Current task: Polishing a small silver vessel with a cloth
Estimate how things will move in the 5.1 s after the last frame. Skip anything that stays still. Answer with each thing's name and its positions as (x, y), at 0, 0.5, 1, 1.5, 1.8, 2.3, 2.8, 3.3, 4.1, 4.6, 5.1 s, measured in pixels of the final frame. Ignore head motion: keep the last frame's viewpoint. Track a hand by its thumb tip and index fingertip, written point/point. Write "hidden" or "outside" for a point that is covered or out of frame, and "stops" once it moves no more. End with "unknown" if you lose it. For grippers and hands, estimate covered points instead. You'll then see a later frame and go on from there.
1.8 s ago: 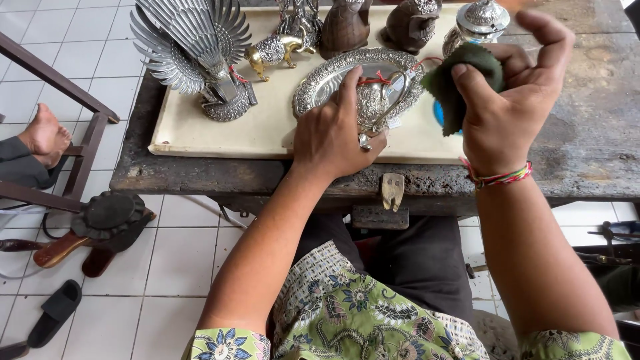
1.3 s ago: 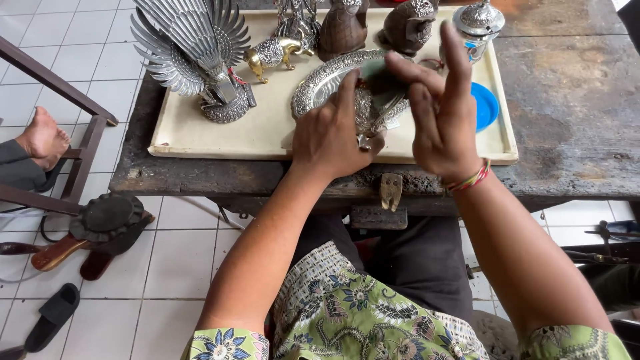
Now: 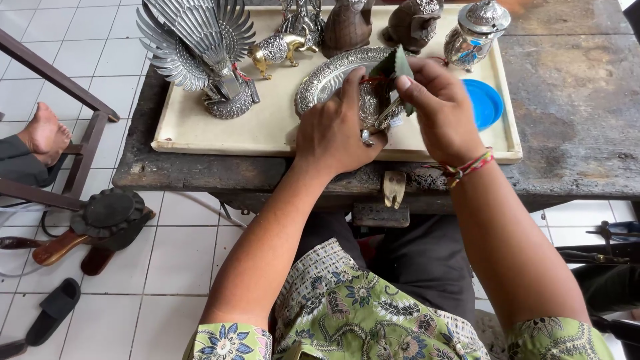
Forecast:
green polishing cloth: (392, 76) (413, 69) (412, 80) (410, 85) (402, 85) (402, 83) (407, 92) (397, 86) (405, 80) (402, 88) (399, 85)
left hand: (380, 134)/(362, 67) (381, 138)/(361, 66) (385, 136)/(358, 60) (372, 137)/(364, 63) (383, 141)/(365, 68) (383, 140)/(364, 69) (378, 140)/(366, 68) (381, 143)/(362, 70) (368, 138)/(368, 67) (363, 140)/(368, 68) (372, 142)/(370, 67)
right hand: (400, 82)/(390, 67) (408, 84)/(419, 87) (393, 95)/(400, 83) (392, 95)/(397, 102) (386, 98)/(385, 79) (385, 98)/(388, 77) (389, 102)/(399, 80) (381, 103)/(398, 53) (380, 99)/(395, 73) (400, 94)/(395, 78) (400, 96)/(399, 74)

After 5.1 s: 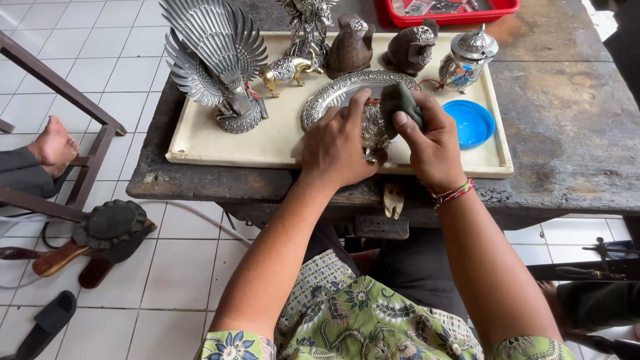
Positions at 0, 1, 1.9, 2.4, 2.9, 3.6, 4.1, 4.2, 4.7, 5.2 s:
small embossed silver vessel: (375, 125) (374, 124) (383, 117) (367, 114) (358, 109) (363, 118) (354, 113) (356, 106) stops
green polishing cloth: (399, 104) (400, 102) (413, 87) (389, 97) (371, 129) (390, 133) (370, 130) (365, 121) stops
left hand: (374, 155)/(372, 87) (382, 154)/(368, 89) (391, 157)/(385, 80) (391, 134)/(366, 80) (387, 125)/(352, 79) (386, 141)/(360, 81) (391, 126)/(349, 83) (386, 125)/(348, 85) (387, 133)/(351, 87) (388, 132)/(353, 85)
right hand: (400, 114)/(398, 94) (400, 113)/(401, 82) (421, 96)/(406, 96) (388, 106)/(382, 98) (390, 107)/(374, 88) (382, 109)/(376, 84) (396, 127)/(377, 107) (376, 136)/(373, 96) (381, 131)/(371, 95) (389, 135)/(376, 89)

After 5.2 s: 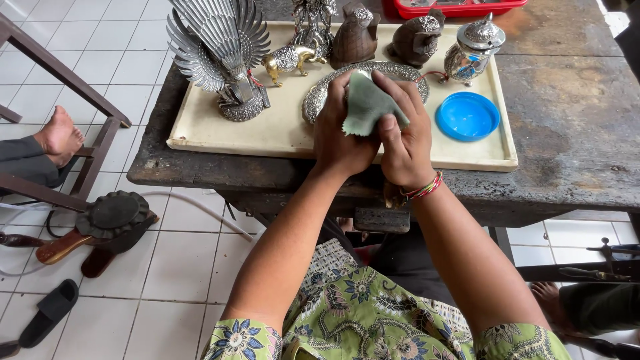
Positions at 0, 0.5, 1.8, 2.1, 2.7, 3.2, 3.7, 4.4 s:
green polishing cloth: (369, 104) (371, 112) (367, 117) (366, 110) (364, 111) (365, 109) (364, 105) (359, 112)
left hand: (390, 120)/(355, 71) (386, 122)/(360, 74) (386, 120)/(361, 74) (384, 120)/(360, 73) (380, 119)/(360, 73) (380, 118)/(359, 74) (374, 120)/(356, 76) (373, 119)/(357, 75)
right hand: (390, 118)/(378, 72) (384, 117)/(382, 80) (366, 125)/(370, 100) (360, 124)/(379, 77) (363, 124)/(373, 94) (360, 117)/(378, 79) (356, 120)/(370, 77) (351, 123)/(363, 85)

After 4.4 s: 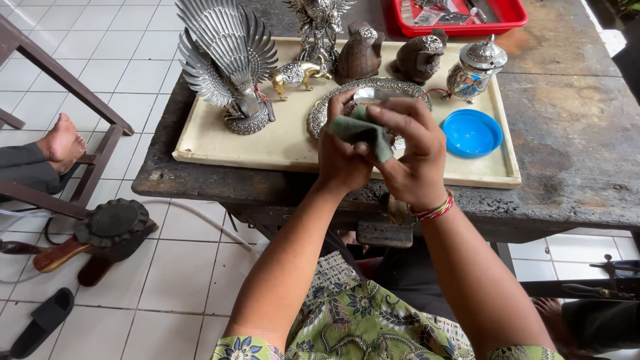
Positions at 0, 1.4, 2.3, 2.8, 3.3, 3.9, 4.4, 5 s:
small embossed silver vessel: (362, 107) (362, 108) (361, 129) (363, 136) (370, 122) (380, 104) (385, 85) (378, 91)
green polishing cloth: (364, 132) (364, 129) (377, 128) (372, 129) (370, 113) (392, 77) (386, 103) (381, 102)
left hand: (377, 138)/(361, 94) (374, 127)/(359, 91) (383, 133)/(365, 112) (375, 138)/(372, 126) (386, 130)/(367, 89) (405, 112)/(391, 77) (409, 122)/(387, 58) (403, 128)/(382, 71)
right hand: (356, 142)/(368, 107) (356, 135)/(368, 111) (381, 134)/(385, 120) (376, 137)/(385, 119) (370, 123)/(378, 91) (393, 86)/(412, 64) (395, 103)/(390, 78) (387, 109)/(384, 77)

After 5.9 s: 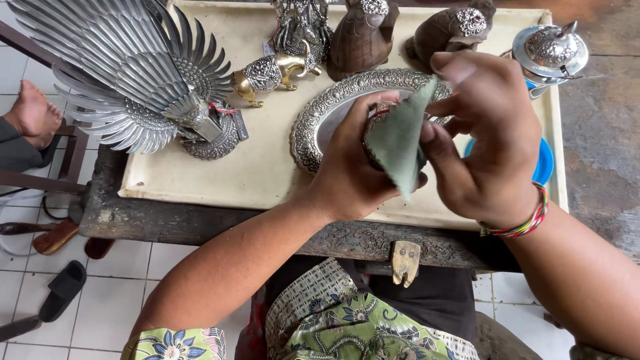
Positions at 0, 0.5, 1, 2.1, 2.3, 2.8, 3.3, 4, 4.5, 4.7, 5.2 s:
small embossed silver vessel: (382, 135) (376, 130) (372, 132) (377, 138) (368, 138) (373, 145) (371, 118) (365, 122) (367, 126) (372, 129) (391, 153)
green polishing cloth: (402, 138) (390, 139) (387, 129) (399, 124) (387, 153) (371, 154) (386, 107) (381, 103) (384, 92) (392, 93) (380, 119)
left hand: (425, 181)/(396, 98) (415, 173)/(387, 92) (412, 171)/(385, 95) (412, 171)/(387, 130) (402, 156)/(396, 121) (403, 142)/(396, 123) (424, 147)/(408, 120) (398, 148)/(403, 108) (398, 163)/(388, 130) (396, 156)/(391, 113) (400, 176)/(397, 106)
right hand: (433, 127)/(452, 71) (401, 165)/(404, 120) (398, 169)/(399, 90) (421, 166)/(394, 89) (419, 214)/(370, 137) (405, 211)/(374, 130) (418, 153)/(393, 78) (393, 160)/(379, 102) (412, 152)/(391, 96) (404, 168)/(392, 110) (405, 187)/(388, 124)

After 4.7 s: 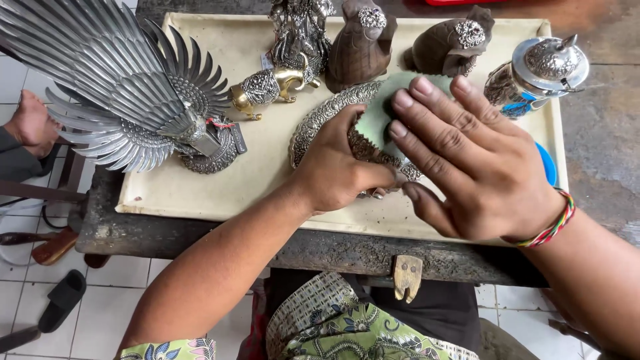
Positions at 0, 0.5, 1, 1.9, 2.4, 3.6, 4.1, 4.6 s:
small embossed silver vessel: (372, 145) (391, 169) (381, 160) (385, 161) (399, 155) (392, 161) (384, 162) (385, 155)
green polishing cloth: (392, 112) (380, 140) (381, 138) (406, 143) (386, 134) (486, 85) (433, 156) (394, 179)
left hand: (397, 173)/(391, 128) (401, 194)/(397, 122) (404, 197)/(400, 121) (416, 203)/(404, 133) (399, 195)/(394, 147) (379, 120)/(414, 112) (376, 118)/(404, 115) (375, 129)/(402, 116)
right hand: (406, 188)/(392, 129) (407, 209)/(389, 144) (384, 234)/(380, 163) (417, 208)/(421, 137) (401, 236)/(378, 190) (496, 116)/(531, 44) (470, 158)/(479, 108) (421, 169)/(463, 117)

